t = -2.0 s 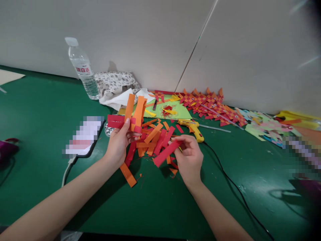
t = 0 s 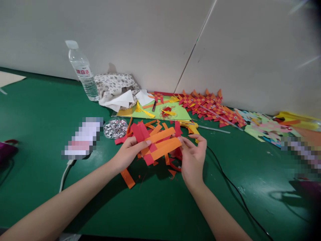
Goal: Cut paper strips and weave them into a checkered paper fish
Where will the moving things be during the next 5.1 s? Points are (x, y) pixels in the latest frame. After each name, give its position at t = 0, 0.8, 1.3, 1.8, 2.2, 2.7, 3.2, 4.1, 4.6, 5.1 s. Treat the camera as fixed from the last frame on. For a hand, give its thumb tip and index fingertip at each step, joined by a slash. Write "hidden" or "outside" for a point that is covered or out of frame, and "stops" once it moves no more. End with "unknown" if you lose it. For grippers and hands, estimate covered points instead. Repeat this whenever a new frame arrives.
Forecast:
red and orange woven paper piece: (154, 144) (157, 152) (157, 151) (158, 150) (157, 148) (154, 145) (153, 144) (153, 143) (154, 144) (157, 145)
right hand: (181, 139)/(187, 137) (165, 147)/(166, 145) (162, 149)/(163, 150) (164, 147)/(166, 143) (165, 146)/(168, 142) (164, 146)/(167, 141) (165, 147)/(167, 141) (166, 145)/(168, 143) (169, 141)/(169, 137) (172, 143)/(174, 143)

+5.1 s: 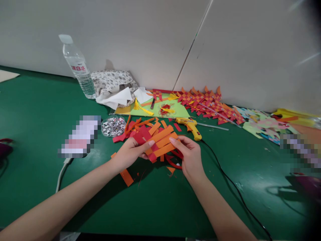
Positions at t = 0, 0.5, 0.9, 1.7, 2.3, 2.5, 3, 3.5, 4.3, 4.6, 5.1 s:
red and orange woven paper piece: (155, 143) (156, 146) (157, 152) (149, 131) (153, 134) stops
left hand: (156, 142)/(155, 147) (157, 145)/(157, 149) (159, 148)/(158, 155) (140, 130)/(151, 128) (143, 132)/(156, 132) (143, 131)/(156, 132) (144, 133)/(156, 134) stops
right hand: (170, 140)/(172, 140) (174, 146)/(165, 140) (161, 147)/(163, 146) (176, 138)/(174, 135) (145, 157)/(143, 156) (146, 156)/(144, 158) (149, 156)/(145, 160) (148, 154)/(145, 153) (149, 158)/(144, 161) (150, 158)/(145, 161) (149, 156)/(146, 159)

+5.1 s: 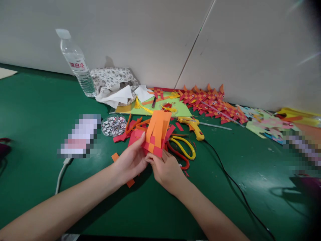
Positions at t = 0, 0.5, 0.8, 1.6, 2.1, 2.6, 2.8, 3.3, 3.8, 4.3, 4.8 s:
red and orange woven paper piece: (155, 136) (153, 133) (153, 134) (156, 137) (154, 134) (155, 135) (155, 135) (155, 135) (153, 133) (155, 133) (159, 153)
folded red paper strip: hidden hidden hidden hidden hidden hidden hidden hidden hidden (169, 152) (175, 142)
left hand: (145, 135)/(157, 133) (143, 132)/(158, 131) (143, 133)/(158, 132) (146, 135)/(158, 134) (146, 132)/(158, 129) (145, 132)/(158, 129) (145, 132)/(157, 128) (145, 132)/(159, 131) (144, 130)/(158, 129) (145, 127)/(153, 130) unknown
right hand: (151, 157)/(147, 159) (151, 156)/(148, 155) (149, 158)/(147, 156) (151, 158)/(146, 160) (151, 155)/(146, 149) (149, 159)/(144, 156) (149, 158)/(144, 157) (149, 158)/(144, 157) (147, 157)/(145, 155) (162, 147)/(159, 146) (166, 146)/(168, 135)

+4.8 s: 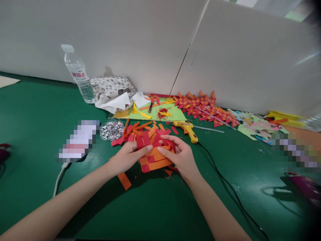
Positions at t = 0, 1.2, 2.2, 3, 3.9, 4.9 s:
red and orange woven paper piece: (153, 153) (159, 176) (159, 176) (147, 136) (148, 145) (146, 141)
folded red paper strip: (169, 144) (162, 150) (163, 147) (177, 139) (170, 134) (168, 133)
right hand: (160, 148)/(162, 137) (154, 156)/(156, 141) (160, 151)/(162, 135) (175, 138)/(180, 130) (166, 142)/(164, 141) (148, 164)/(144, 149)

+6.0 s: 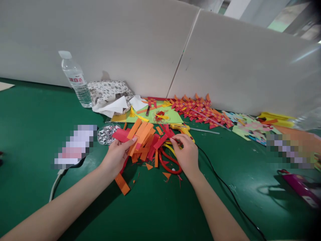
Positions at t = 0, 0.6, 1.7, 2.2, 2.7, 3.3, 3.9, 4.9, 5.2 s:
red and orange woven paper piece: (136, 136) (143, 139) (150, 147) (148, 150) (148, 152) (147, 155) (147, 153) (146, 160) (149, 156)
folded red paper strip: (162, 139) (152, 139) (153, 144) (149, 140) (149, 143) (151, 153) (150, 146) (149, 168) (156, 166)
left hand: (139, 138)/(135, 136) (146, 143)/(142, 139) (150, 154)/(148, 146) (152, 151)/(151, 145) (151, 151)/(150, 147) (148, 145)/(147, 145) (150, 150)/(148, 142) (147, 155)/(152, 157) (143, 147)/(147, 133)
right hand: (173, 139)/(172, 140) (157, 150)/(159, 151) (159, 149)/(165, 141) (153, 158)/(157, 147) (154, 152)/(153, 150) (155, 152)/(154, 151) (157, 148)/(156, 148) (159, 147)/(157, 141) (160, 147)/(163, 138)

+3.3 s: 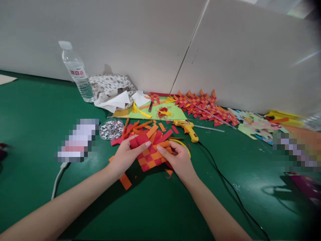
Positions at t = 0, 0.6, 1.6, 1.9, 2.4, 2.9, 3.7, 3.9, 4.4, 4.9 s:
red and orange woven paper piece: (150, 151) (150, 149) (149, 157) (153, 153) (153, 164) (153, 154) (152, 149) (151, 149) (150, 151) (151, 153)
folded red paper strip: (154, 150) (153, 143) (153, 165) (159, 163) (158, 170) (156, 158) (155, 150) (155, 150) (153, 151) (155, 154)
left hand: (151, 142)/(151, 141) (154, 146)/(151, 139) (151, 151)/(155, 153) (146, 143)/(150, 129) (152, 158)/(157, 147) (151, 149)/(150, 140) (148, 144)/(142, 137) (147, 144)/(143, 136) (146, 145)/(144, 138) (150, 147)/(145, 140)
right hand: (158, 148)/(158, 147) (160, 145)/(159, 145) (163, 143)/(161, 137) (164, 144)/(167, 135) (157, 154)/(157, 142) (167, 141)/(170, 137) (164, 148)/(162, 149) (163, 148)/(161, 149) (159, 150)/(157, 152) (160, 145)/(163, 147)

